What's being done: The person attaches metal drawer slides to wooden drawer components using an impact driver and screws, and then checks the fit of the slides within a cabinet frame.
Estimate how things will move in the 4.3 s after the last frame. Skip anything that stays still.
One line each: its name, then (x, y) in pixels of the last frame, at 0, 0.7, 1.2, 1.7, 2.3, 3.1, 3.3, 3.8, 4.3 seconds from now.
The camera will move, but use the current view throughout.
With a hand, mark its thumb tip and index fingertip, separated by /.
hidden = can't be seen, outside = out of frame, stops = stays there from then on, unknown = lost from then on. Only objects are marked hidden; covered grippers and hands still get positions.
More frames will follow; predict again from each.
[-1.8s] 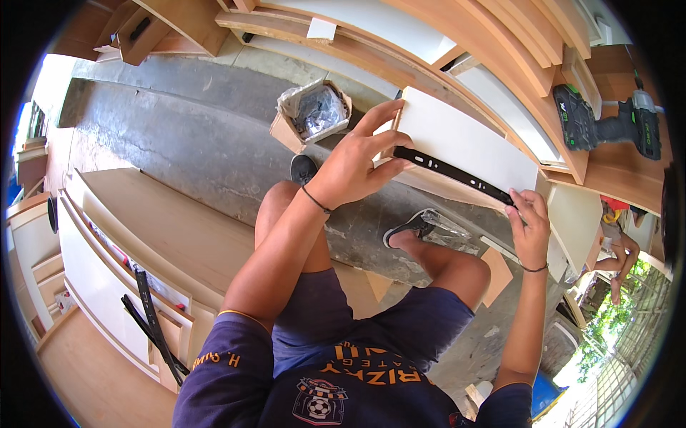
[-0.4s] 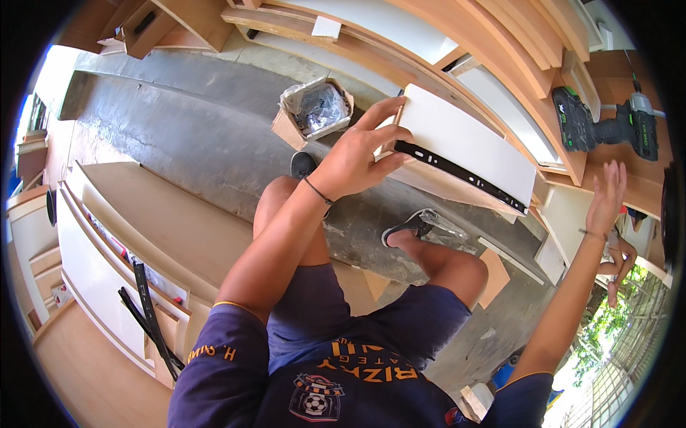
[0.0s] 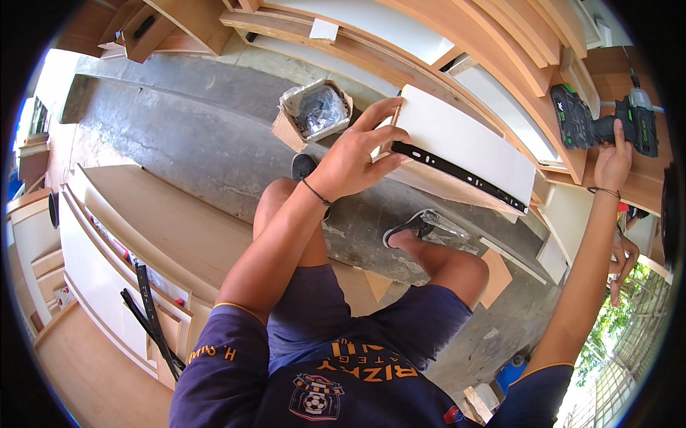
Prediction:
black and green impact driver: (607, 126) (612, 129) (617, 141) (593, 255) (519, 205) (513, 197) stops
right hand: (618, 123)/(617, 115) (625, 119)/(619, 106) (633, 135)/(633, 123) (597, 242)/(600, 199) (522, 213)/(513, 185) (518, 205)/(508, 182) stops

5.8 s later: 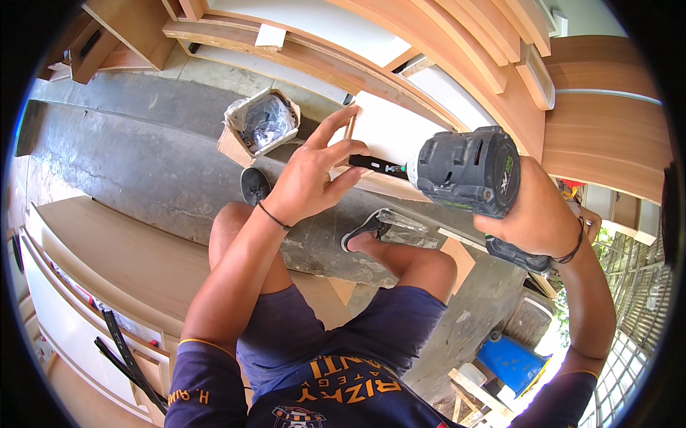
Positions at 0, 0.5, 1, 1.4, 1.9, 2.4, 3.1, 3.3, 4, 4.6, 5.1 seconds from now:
black and green impact driver: (480, 187) (478, 182) (476, 181) (473, 181) (471, 180) (468, 176) (500, 223) (495, 304) (465, 337) (449, 336) (441, 331)
thin black inner slide rail: (397, 170) (397, 170) (396, 170) (396, 170) (395, 170) (395, 171) (415, 173) (439, 185) stops
left hand: (358, 172)/(363, 153) (357, 175)/(363, 156) (356, 174)/(363, 155) (357, 174)/(364, 155) (358, 172)/(364, 154) (356, 174)/(365, 155) (357, 165)/(362, 145) (358, 97)/(350, 78) (401, 14)/(387, 20) (475, 289)/(472, 297) (475, 292)/(470, 298)
right hand: (476, 216)/(476, 183) (474, 212)/(476, 179) (470, 210)/(474, 172) (467, 207)/(471, 171) (467, 205)/(469, 171) (466, 201)/(462, 169) (487, 258)/(502, 214) (480, 317)/(492, 295) (451, 345)/(467, 329) (441, 344)/(453, 310) (431, 337)/(445, 312)

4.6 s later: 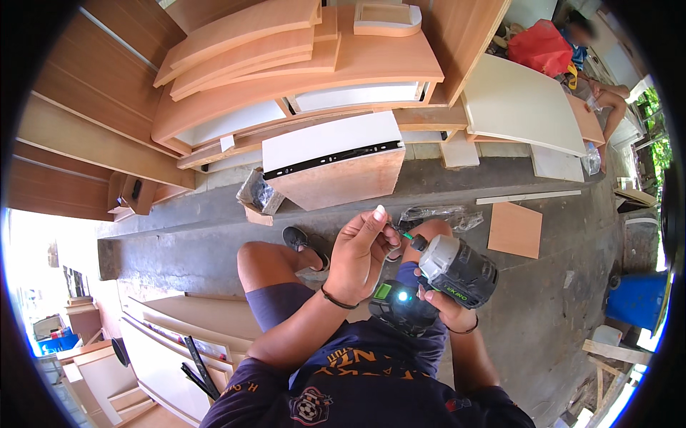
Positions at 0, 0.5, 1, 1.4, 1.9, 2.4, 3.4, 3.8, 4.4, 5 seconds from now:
black and green impact driver: (437, 284) (446, 286) (462, 291) (461, 285) (456, 276) (490, 197) (434, 133) (431, 133) stops
small metal screw: (392, 225) (411, 230) (448, 222) (445, 222) (436, 216) (419, 158) hidden hidden hidden hidden
left hand: (374, 212)/(384, 223) (400, 219)/(405, 228) (379, 169)/(372, 142) (373, 163)/(373, 150) (375, 165)/(376, 154) stops
right hand: (426, 294)/(431, 255) (434, 296)/(441, 264) (461, 295)/(469, 264) (461, 291)/(466, 262) (455, 282)/(463, 251) (484, 210)/(485, 170) (434, 147)/(433, 134) (433, 146)/(431, 134) (429, 143)/(420, 129) (431, 143)/(420, 131)

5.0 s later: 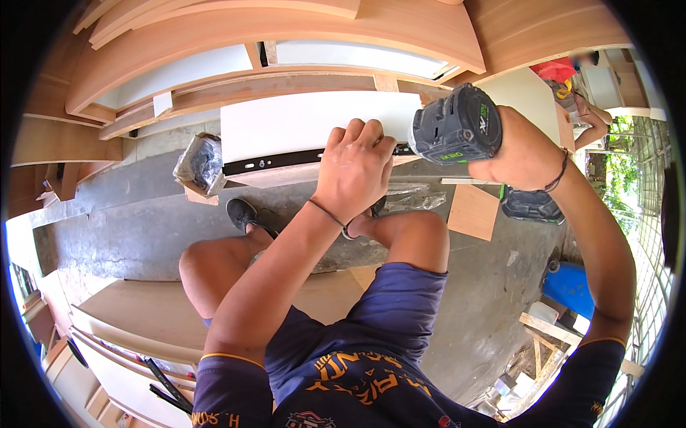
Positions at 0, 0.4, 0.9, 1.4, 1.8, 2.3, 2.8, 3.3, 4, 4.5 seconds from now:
black and green impact driver: (474, 144) (470, 143) (468, 145) (479, 174) (441, 276) (305, 366) (300, 353) (302, 354) (296, 359) (302, 360)
white-sided wooden drawer: (316, 139) (316, 139) (316, 139) (316, 139) (316, 139) (316, 139) (314, 154) (370, 128) (414, 127) (402, 127)
thin black inner slide rail: (318, 155) (316, 156) (319, 156) (319, 149) (322, 169) (322, 169) (306, 146) (397, 122) (448, 109) (423, 108)
left hand: (384, 159)/(388, 147) (383, 159)/(387, 147) (385, 159)/(389, 147) (389, 154)/(389, 143) (371, 266)/(375, 234) (294, 378)/(288, 346) (262, 380)/(266, 344) (265, 376)/(268, 340) (274, 370)/(269, 337) (270, 378)/(269, 342)
right hand: (477, 162)/(462, 138) (468, 162)/(456, 135) (472, 163)/(458, 137) (473, 192)/(459, 162) (421, 290)/(435, 257) (320, 378)/(297, 352) (333, 162)/(302, 80) (416, 137)/(396, 63) (452, 123)/(442, 64) (441, 135)/(433, 67)

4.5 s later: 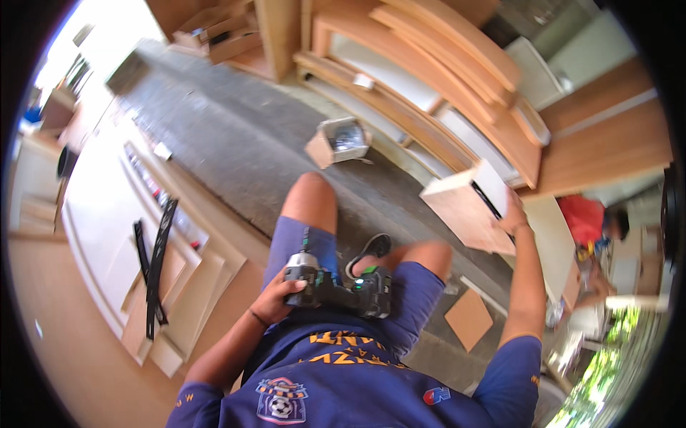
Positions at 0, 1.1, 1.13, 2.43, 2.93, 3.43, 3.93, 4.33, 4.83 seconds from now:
black and green impact driver: (334, 291) (338, 290) (337, 291) (415, 180) (421, 190) (423, 180) (412, 172) (417, 170) (418, 176)
white-sided wooden drawer: (472, 209) (478, 205) (477, 204) (452, 176) stops
thin black inner slide rail: (490, 204) (497, 200) (497, 197) (485, 183) stops
wide black drawer slide: (156, 265) (156, 265) (156, 265) (156, 265) (156, 265) (156, 265) (152, 275) (149, 266) (135, 200)
left hand: (301, 283)/(314, 264) (302, 281)/(317, 266) (302, 281)/(318, 266) (291, 244)/(267, 219) (298, 238)/(264, 223) (312, 255)/(275, 253) (156, 291)/(140, 286) (154, 275)/(141, 267) (144, 198)/(140, 199)
right hand: (491, 226)/(508, 184) (496, 227)/(509, 191) (498, 226)/(511, 191) (408, 189)/(410, 180) (415, 197)/(421, 185) (418, 184)/(422, 174) (407, 175)/(407, 169) (410, 174)/(410, 169) (409, 177)/(415, 169)

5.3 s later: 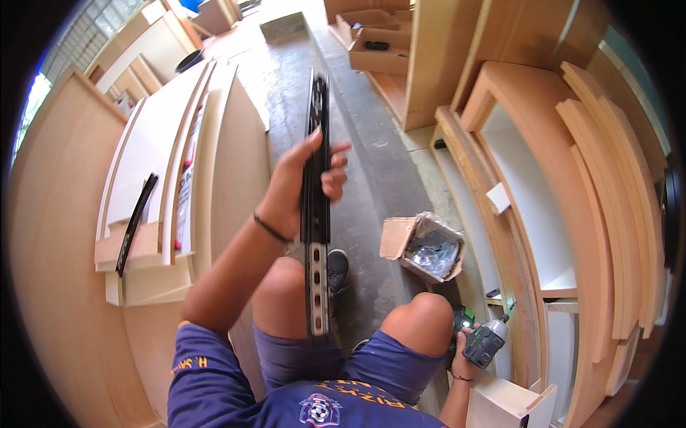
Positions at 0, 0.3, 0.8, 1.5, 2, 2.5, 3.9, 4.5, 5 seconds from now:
black and green impact driver: (478, 338) (474, 338) (478, 343) (485, 347) (480, 357) (477, 363) (484, 349) (484, 346) (483, 339)
wide black drawer slide: (316, 203) (351, 261) (403, 234) (397, 163) (402, 181) (395, 194) (432, 236) (471, 165) hidden
left hand: (314, 129)/(349, 146) (356, 201)/(393, 221) (417, 195)/(451, 222) (401, 129)/(436, 155) (396, 164)/(415, 193) (389, 177)/(405, 205) (462, 202)/(465, 220) (478, 164)/(476, 164) (502, 134)/(504, 134)
right hand: (459, 336)/(470, 328) (455, 338)/(469, 329) (470, 341)/(480, 337) (467, 349)/(476, 342) (465, 354)/(481, 345) (465, 366)/(477, 352) (473, 348)/(485, 340) (471, 344)/(482, 338) (473, 339)/(483, 334)

